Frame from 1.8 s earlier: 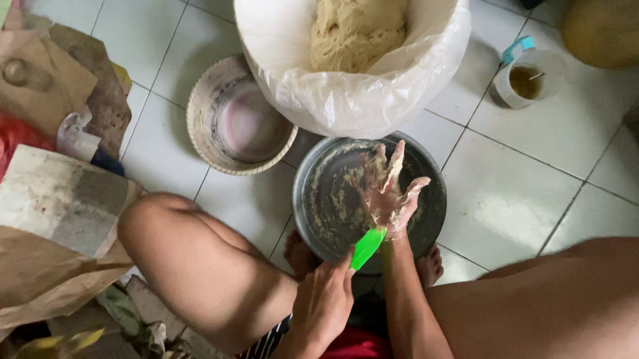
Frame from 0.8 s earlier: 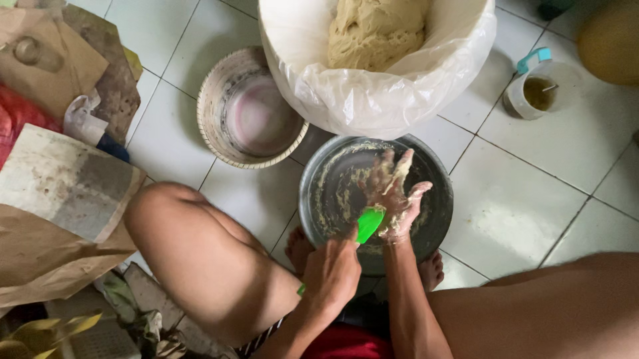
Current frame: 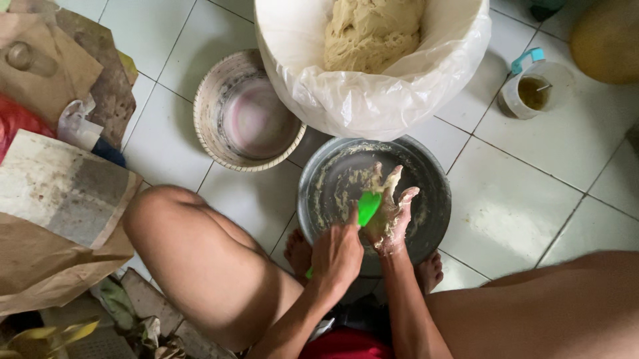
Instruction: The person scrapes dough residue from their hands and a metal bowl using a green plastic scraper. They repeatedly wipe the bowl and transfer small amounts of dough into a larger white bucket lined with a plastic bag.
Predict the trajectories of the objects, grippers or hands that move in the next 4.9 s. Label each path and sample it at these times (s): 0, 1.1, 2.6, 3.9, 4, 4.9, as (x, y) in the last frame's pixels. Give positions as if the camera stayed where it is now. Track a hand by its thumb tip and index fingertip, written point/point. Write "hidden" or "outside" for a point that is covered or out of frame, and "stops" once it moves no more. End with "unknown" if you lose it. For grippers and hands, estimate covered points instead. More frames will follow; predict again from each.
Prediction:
green plastic scraper: (365, 213) (357, 211) (360, 231) (359, 229) (357, 224) (345, 210)
left hand: (348, 232)/(349, 204) (348, 219)/(344, 205) (349, 247)/(350, 222) (347, 241)/(352, 221) (346, 240)/(350, 221) (335, 224)/(339, 206)
right hand: (422, 189)/(397, 164) (402, 192)/(376, 188) (427, 192)/(389, 179) (422, 195)/(395, 182) (424, 198)/(400, 180) (414, 200)/(366, 189)

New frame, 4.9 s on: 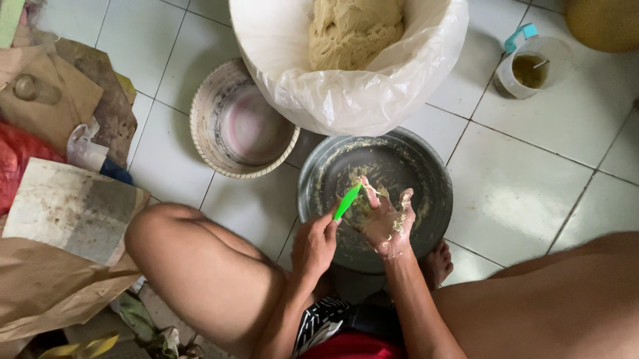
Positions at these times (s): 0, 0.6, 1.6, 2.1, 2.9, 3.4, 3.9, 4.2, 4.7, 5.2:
green plastic scraper: (344, 205) (350, 208) (347, 208) (339, 214) (332, 201) (336, 202) (339, 202) (339, 209) (351, 220) (353, 212)
left hand: (336, 220)/(338, 202) (341, 227)/(342, 208) (337, 223)/(341, 200) (322, 225)/(335, 197) (328, 212)/(327, 202) (334, 212)/(331, 206) (325, 216)/(334, 191) (324, 219)/(337, 197) (332, 227)/(352, 203) (334, 222)/(351, 194)
right hand: (414, 188)/(366, 182) (411, 186)/(394, 169) (416, 194)/(384, 183) (400, 187)/(364, 185) (394, 190)/(391, 173) (380, 192)/(371, 172) (423, 182)/(392, 159) (447, 183)/(394, 150) (458, 178)/(402, 143) (446, 177)/(396, 144)

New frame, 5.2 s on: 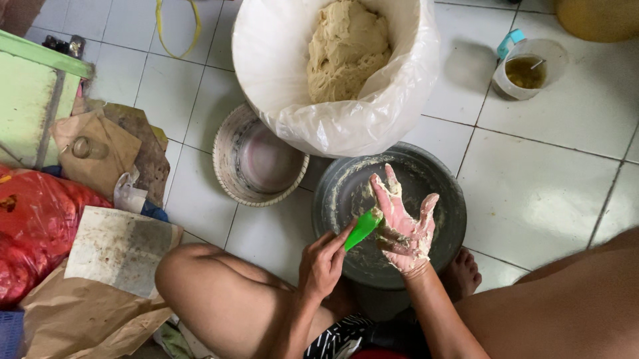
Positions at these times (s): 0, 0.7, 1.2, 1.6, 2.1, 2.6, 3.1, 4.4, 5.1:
green plastic scraper: (357, 233) (356, 238) (348, 216) (342, 217) (329, 218) (329, 220) (354, 240) (369, 243) (368, 243)
left hand: (342, 245)/(353, 217) (353, 243)/(355, 227) (345, 230)/(348, 217) (341, 227)/(342, 209) (327, 230)/(327, 216) (323, 235)/(324, 216) (345, 260)/(343, 235) (359, 256)/(357, 228) (350, 257)/(351, 233)
right hand: (441, 191)/(388, 165) (433, 194)/(385, 170) (426, 197)/(375, 179) (424, 192)/(374, 176) (377, 205)/(367, 194) (369, 240)/(353, 210) (363, 234)/(372, 193) (363, 239)/(380, 198) (391, 254)/(385, 215)

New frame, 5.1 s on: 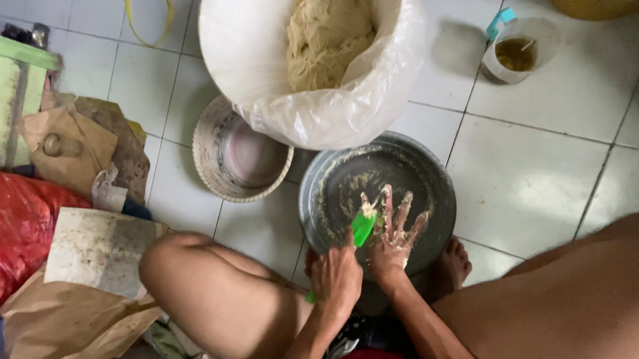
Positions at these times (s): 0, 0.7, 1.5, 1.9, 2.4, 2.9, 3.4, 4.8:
green plastic scraper: (359, 232) (359, 230) (359, 232) (354, 233) (355, 226) (340, 211) (329, 236) (312, 130)
left hand: (342, 248)/(342, 222) (350, 249)/(348, 225) (347, 252)/(347, 227) (344, 248)/(343, 222) (344, 244)/(344, 218) (330, 231)/(330, 213) (329, 241)/(345, 233) (312, 161)/(336, 140)
right hand: (384, 242)/(377, 203) (368, 243)/(365, 202) (368, 244)/(376, 197) (378, 250)/(369, 196) (377, 244)/(366, 197) (380, 231)/(370, 190) (372, 213)/(355, 215) (278, 40)/(284, 20)

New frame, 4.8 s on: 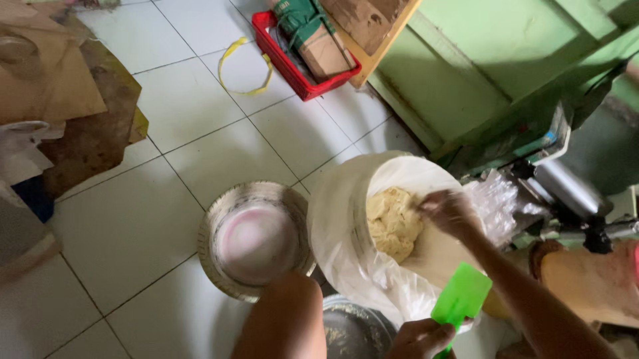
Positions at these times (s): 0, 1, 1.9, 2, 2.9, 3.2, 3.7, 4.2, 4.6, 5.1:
green plastic scraper: (454, 307) outside outside outside outside outside outside outside outside outside
left hand: (450, 329)/(463, 325) outside outside outside outside outside outside outside outside outside
right hand: (418, 213)/(425, 206) outside/(464, 345) (442, 351)/(411, 324) (444, 352)/(413, 324) outside/(418, 324) (449, 358)/(418, 322) outside/(422, 324) (436, 347)/(417, 319) (434, 349)/(416, 321) outside/(421, 328)

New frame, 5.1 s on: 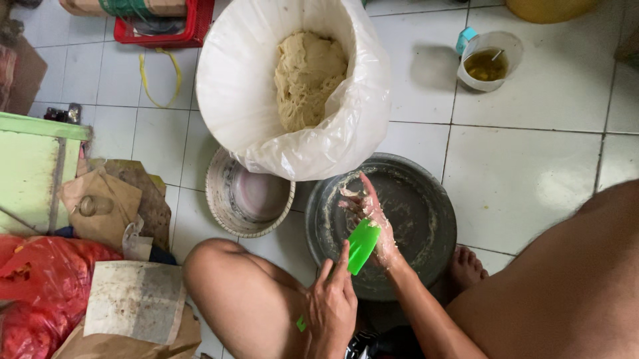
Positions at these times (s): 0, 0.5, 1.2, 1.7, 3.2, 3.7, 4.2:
green plastic scraper: (357, 252) (359, 254) (351, 251) (349, 268) (344, 250) (288, 263) (267, 274)
left hand: (348, 274)/(345, 239) (349, 270)/(347, 237) (342, 271)/(338, 235) (334, 287)/(337, 253) (334, 269)/(332, 237) (270, 270)/(295, 244) (245, 280)/(275, 257)
right hand: (369, 200)/(362, 178) (377, 206)/(362, 189) (363, 208)/(372, 181) (356, 221)/(371, 183) (350, 233)/(352, 198) (367, 265)/(332, 250) (363, 262)/(318, 267)

